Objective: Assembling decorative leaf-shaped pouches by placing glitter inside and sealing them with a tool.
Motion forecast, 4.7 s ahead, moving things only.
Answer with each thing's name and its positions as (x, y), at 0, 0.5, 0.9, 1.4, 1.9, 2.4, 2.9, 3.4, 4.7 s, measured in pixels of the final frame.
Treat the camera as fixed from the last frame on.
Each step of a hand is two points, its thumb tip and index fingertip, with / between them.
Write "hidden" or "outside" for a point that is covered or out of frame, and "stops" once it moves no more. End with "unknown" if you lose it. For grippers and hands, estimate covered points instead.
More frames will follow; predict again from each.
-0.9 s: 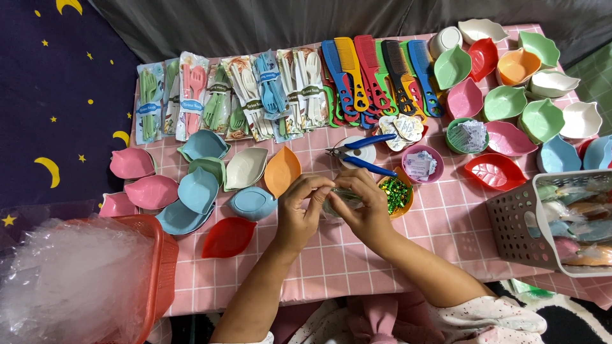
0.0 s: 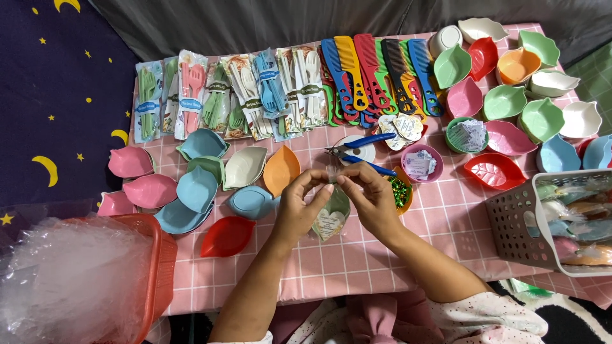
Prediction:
green leaf dish in clear pouch with heart tag: (331, 212) (330, 212) (331, 210) (330, 207) (334, 202) (325, 193) (343, 201) (338, 215) (347, 210)
left hand: (332, 188)/(332, 177) (332, 186)/(331, 179) (332, 184)/(331, 181) (324, 179)/(325, 177) (332, 187)/(326, 179) (337, 214)/(344, 216) (339, 199)/(342, 199) (333, 193)/(334, 189) (330, 185)/(333, 186)
right hand: (341, 178)/(336, 178) (340, 178)/(335, 178) (342, 176)/(335, 173) (342, 179)/(337, 176) (338, 182)/(334, 179) (350, 211)/(345, 202) (351, 199)/(346, 193) (341, 193)/(341, 188) (337, 195)/(337, 188)

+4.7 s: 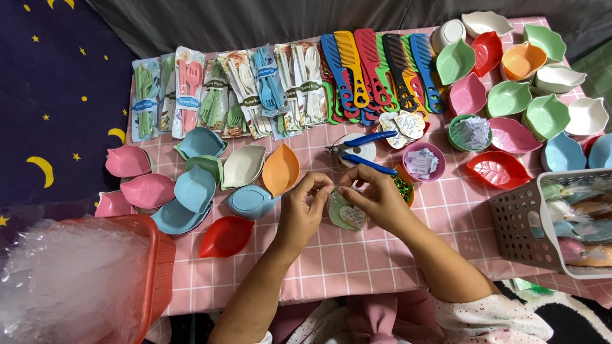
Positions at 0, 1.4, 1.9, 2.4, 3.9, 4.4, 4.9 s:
green leaf dish in clear pouch with heart tag: (347, 210) (336, 207) (330, 181) (338, 187) (360, 165) (362, 166) (351, 166)
left hand: (330, 185)/(333, 186) (338, 200)/(330, 167) (339, 200)/(343, 200) (340, 202)/(344, 204) (354, 203)/(349, 186) (361, 194)/(335, 154) (343, 195)/(324, 159)
right hand: (336, 195)/(337, 188) (333, 190)/(335, 188) (346, 205)/(351, 202) (352, 212)/(352, 206) (406, 146)/(399, 147) (408, 143)/(401, 147) (393, 149)/(386, 149)

